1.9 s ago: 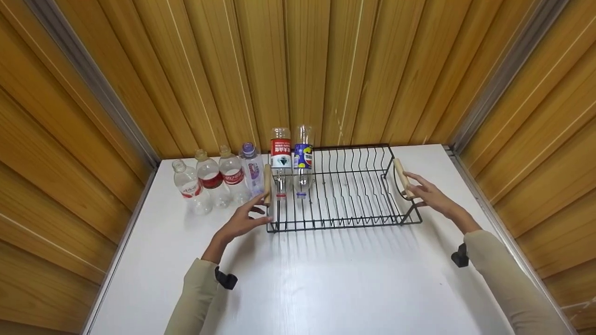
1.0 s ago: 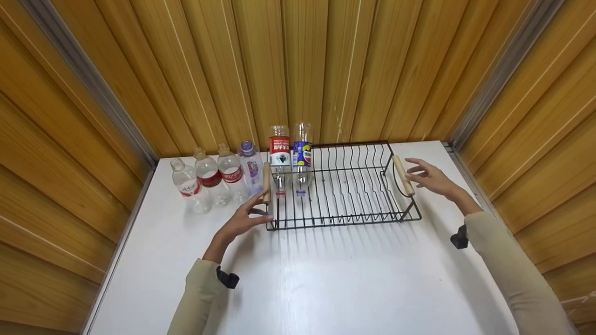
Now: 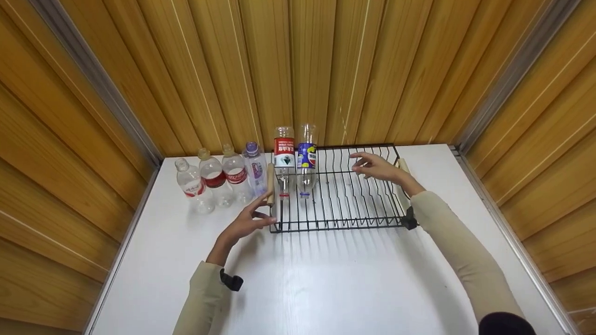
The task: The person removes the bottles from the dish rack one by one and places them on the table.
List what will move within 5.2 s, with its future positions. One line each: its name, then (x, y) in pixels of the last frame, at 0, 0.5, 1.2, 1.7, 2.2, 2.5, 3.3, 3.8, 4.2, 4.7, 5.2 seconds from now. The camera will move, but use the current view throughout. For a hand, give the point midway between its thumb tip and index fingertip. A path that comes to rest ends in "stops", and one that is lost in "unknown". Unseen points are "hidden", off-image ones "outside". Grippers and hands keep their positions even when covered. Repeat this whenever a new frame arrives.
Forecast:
clear Pepsi bottle with blue and yellow label: (307, 159) (307, 159) (308, 159) (306, 159) (317, 157) (329, 156) (346, 169) (343, 180) (338, 191) (339, 199) (340, 204)
right hand: (357, 166) (331, 168) (313, 170) (314, 170) (325, 168) (338, 168) (361, 188) (361, 193) (360, 197) (361, 203) (364, 206)

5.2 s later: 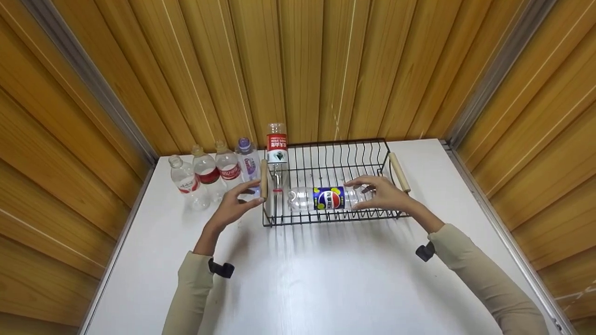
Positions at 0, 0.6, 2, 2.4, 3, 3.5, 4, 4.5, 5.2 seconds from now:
clear Pepsi bottle with blue and yellow label: (330, 198) (319, 209) (282, 197) (264, 194) (242, 192) (223, 192) (212, 194) (189, 203) (177, 214)
left hand: (267, 194) (298, 215) (270, 208) (253, 209) (238, 208) (230, 210) (220, 211) (202, 218) (187, 227)
right hand: (354, 201) (342, 211) (383, 181) (396, 176) (406, 178) stops

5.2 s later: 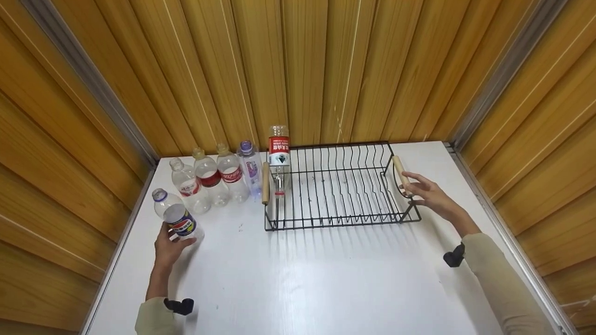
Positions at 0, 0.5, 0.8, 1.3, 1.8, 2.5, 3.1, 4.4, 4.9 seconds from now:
clear Pepsi bottle with blue and yellow label: (177, 218) (167, 209) (163, 201) (165, 193) stops
left hand: (188, 231) (177, 223) (174, 217) (176, 210) (179, 210) (169, 218) (185, 232) (261, 209) (271, 207)

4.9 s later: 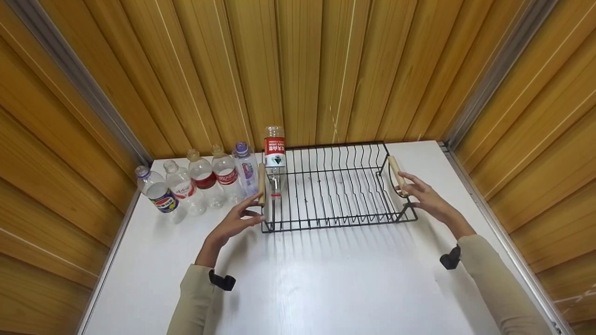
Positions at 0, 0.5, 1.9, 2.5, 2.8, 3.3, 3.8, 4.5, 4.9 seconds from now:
clear water bottle with red and white mountain label: (275, 161) (275, 161) (275, 161) (275, 161) (275, 161) (275, 160) (279, 159) (308, 155) (321, 158)
right hand: (406, 183) (406, 182) (347, 168) (302, 171) (291, 170) (281, 172) (282, 173) (314, 167) (329, 170)

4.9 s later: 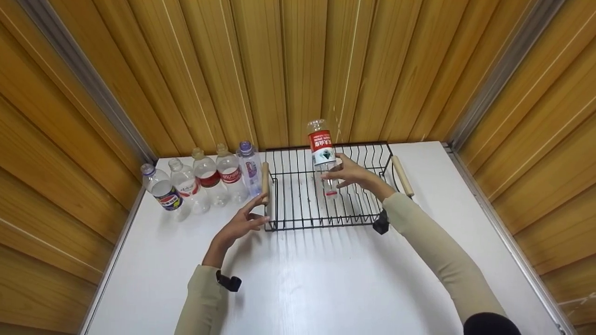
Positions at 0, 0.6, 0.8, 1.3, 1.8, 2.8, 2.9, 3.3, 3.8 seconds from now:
clear water bottle with red and white mountain label: (324, 157) (321, 167) (319, 171) (318, 183) (317, 192) (316, 204) (315, 205) stops
left hand: (273, 209) (273, 209) (273, 209) (273, 209) (272, 209) (297, 210) (300, 210) (304, 214) (304, 214)
right hand: (332, 169) (336, 177) (336, 181) (338, 189) (337, 194) (340, 204) (340, 205) stops

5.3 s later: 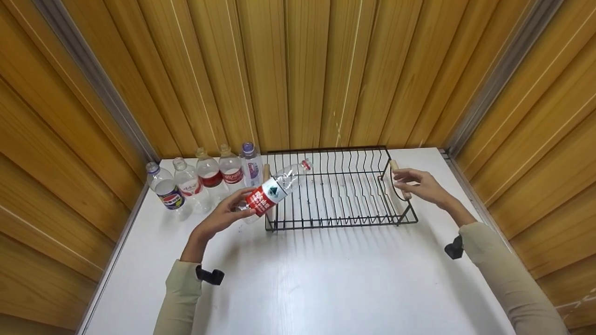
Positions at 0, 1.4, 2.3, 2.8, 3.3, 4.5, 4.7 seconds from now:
clear water bottle with red and white mountain label: (273, 192) (222, 194) (193, 202) (183, 217) (172, 223) (145, 210) (145, 207)
left hand: (261, 202) (221, 215) (203, 223) (194, 233) (183, 237) (158, 226) (157, 223)

